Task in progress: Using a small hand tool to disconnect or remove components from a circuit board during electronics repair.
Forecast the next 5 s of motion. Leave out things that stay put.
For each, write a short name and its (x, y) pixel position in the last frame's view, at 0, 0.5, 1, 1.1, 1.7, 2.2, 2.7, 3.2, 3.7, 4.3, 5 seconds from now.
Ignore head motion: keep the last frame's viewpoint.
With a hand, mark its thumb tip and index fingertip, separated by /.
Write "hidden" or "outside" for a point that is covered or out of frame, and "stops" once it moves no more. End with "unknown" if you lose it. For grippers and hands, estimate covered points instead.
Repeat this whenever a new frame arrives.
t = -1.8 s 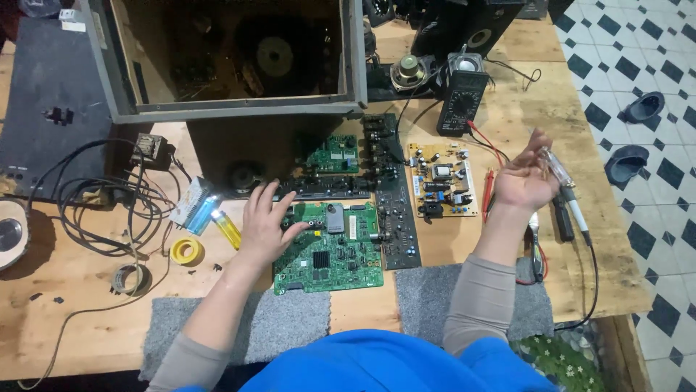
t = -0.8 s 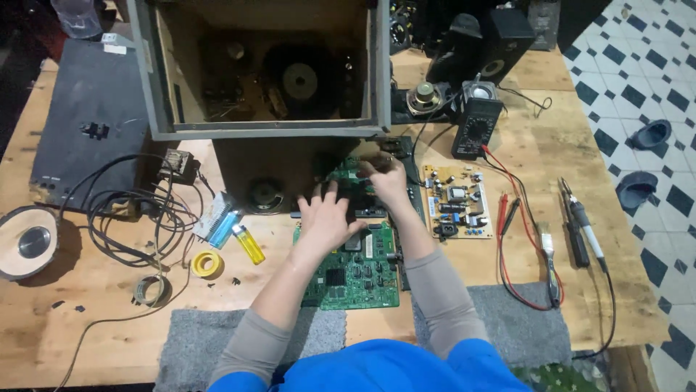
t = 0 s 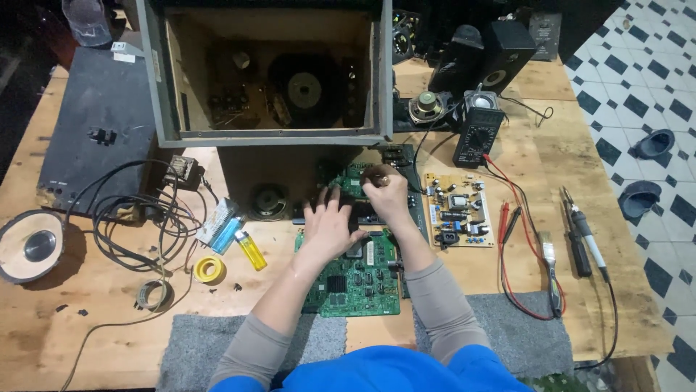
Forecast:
slim metal hand tool with brass end cap: (377, 179) (375, 181) (371, 183) (362, 187) (363, 190) (349, 184) (351, 183) (350, 178) (353, 175) (352, 179) (353, 183)
right hand: (365, 182)/(365, 173) (358, 175)/(359, 166) (355, 180)/(354, 175) (352, 184)/(350, 177) (350, 191)/(350, 183) (342, 183)/(348, 184) (343, 183)/(347, 182) (340, 178)/(344, 176) (349, 173)/(345, 170) (343, 182)/(355, 187) (340, 182)/(345, 181)

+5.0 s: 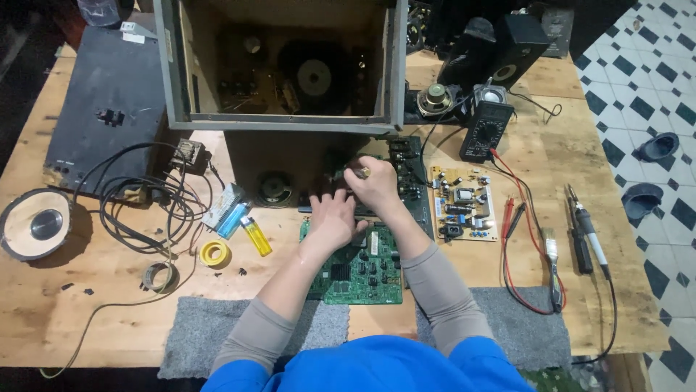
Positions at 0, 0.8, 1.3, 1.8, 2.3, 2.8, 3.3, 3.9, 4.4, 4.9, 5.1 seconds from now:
slim metal hand tool with brass end cap: (359, 172) (364, 172) (378, 170) (370, 176) (384, 171) (391, 171) (374, 181) (377, 173) (374, 173) (380, 171) (385, 170)
right hand: (346, 171)/(351, 170) (352, 174)/(359, 180) (363, 169)/(367, 171) (355, 175)/(357, 174) (368, 169)/(369, 167) (376, 179)/(376, 170) (364, 186)/(363, 177) (365, 178)/(369, 171) (361, 176)/(366, 173) (368, 173)/(372, 172) (371, 171)/(376, 169)

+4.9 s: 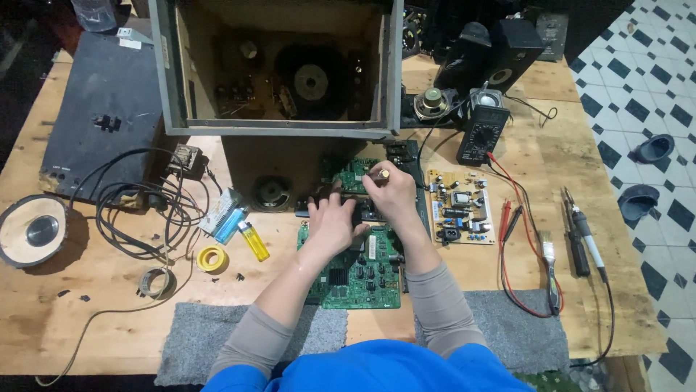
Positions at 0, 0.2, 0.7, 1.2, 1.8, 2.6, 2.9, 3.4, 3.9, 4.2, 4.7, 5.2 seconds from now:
slim metal hand tool with brass end cap: (377, 175) (383, 174) (390, 172) (386, 177) (392, 174) (397, 172) (399, 169) (399, 172) (400, 172) (399, 173) (413, 169) (394, 173)
right hand: (366, 177)/(370, 176) (369, 175)/(374, 173) (379, 176)/(383, 176) (381, 178)/(372, 163) (382, 168)/(380, 161) (383, 167)/(384, 161) (382, 165)/(383, 159) (387, 170)/(387, 163) (387, 177)/(389, 169) (386, 177)/(386, 168) (401, 178)/(404, 155) (385, 182)/(383, 174)

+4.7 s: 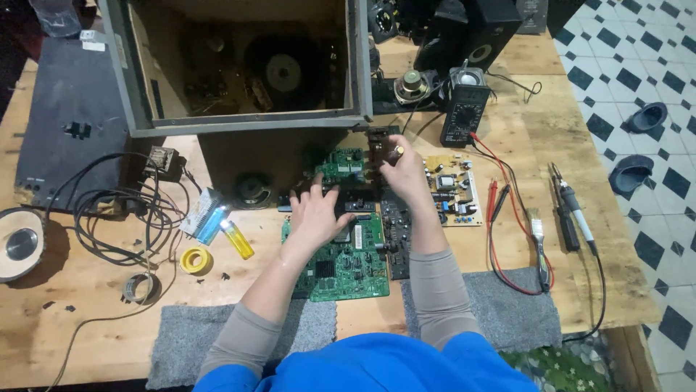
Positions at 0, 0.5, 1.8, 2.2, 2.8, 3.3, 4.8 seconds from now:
slim metal hand tool with brass end cap: (394, 156) (375, 161) (348, 177) (347, 177) (352, 176) (319, 194) (318, 200)
left hand: (352, 217)/(336, 191) (352, 218)/(336, 193) (294, 212)/(297, 189) (288, 213)/(288, 189) (288, 211)/(287, 191) (287, 208)/(284, 189) (286, 206)/(285, 198)
right hand: (383, 166)/(384, 142) (366, 171)/(364, 163) (331, 187)/(331, 175) (330, 185)/(330, 175) (332, 185)/(335, 176) (306, 199)/(308, 189) (304, 200)/(308, 198)

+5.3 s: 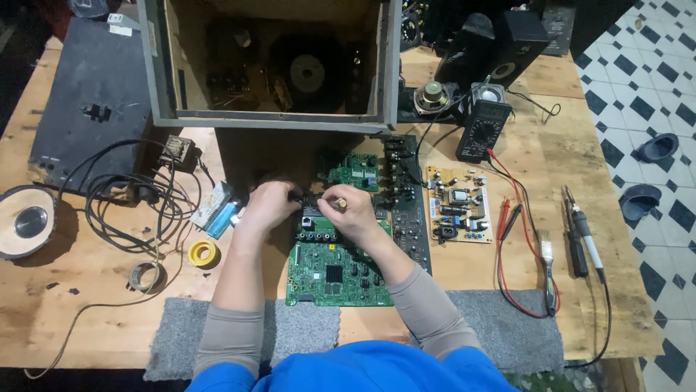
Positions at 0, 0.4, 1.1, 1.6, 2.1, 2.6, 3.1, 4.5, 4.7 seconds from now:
slim metal hand tool with brass end cap: (332, 204) (334, 200) (338, 195) (340, 194) (351, 191) (356, 191) (366, 189) stops
right hand: (320, 199)/(322, 201) (320, 199)/(323, 201) (325, 201)/(325, 191) (329, 198)/(327, 190) (340, 196)/(340, 190) (349, 195)/(349, 191) (357, 194)/(357, 191) (351, 189)/(355, 188) (351, 190)/(356, 189)

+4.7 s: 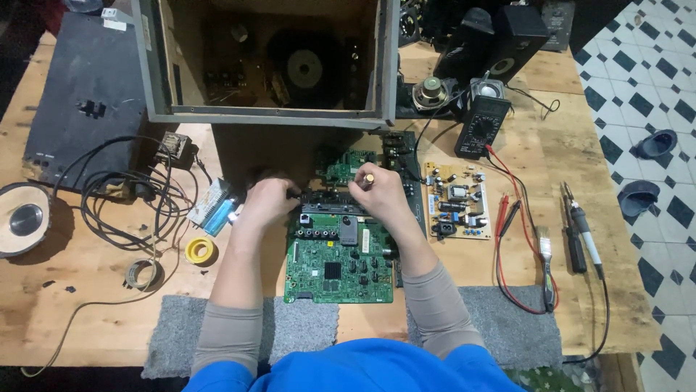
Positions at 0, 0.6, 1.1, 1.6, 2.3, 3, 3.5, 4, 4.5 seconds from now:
slim metal hand tool with brass end cap: (363, 183) (363, 183) (364, 183) (369, 186) (366, 186) (367, 189) (364, 191) (339, 199) (344, 195)
right hand: (350, 188)/(354, 186) (350, 189)/(355, 188) (351, 187)/(355, 185) (358, 193)/(357, 182) (360, 195)/(360, 186) (357, 198)/(355, 191) (357, 201)/(355, 195) (327, 207)/(325, 200) (335, 200)/(333, 194)

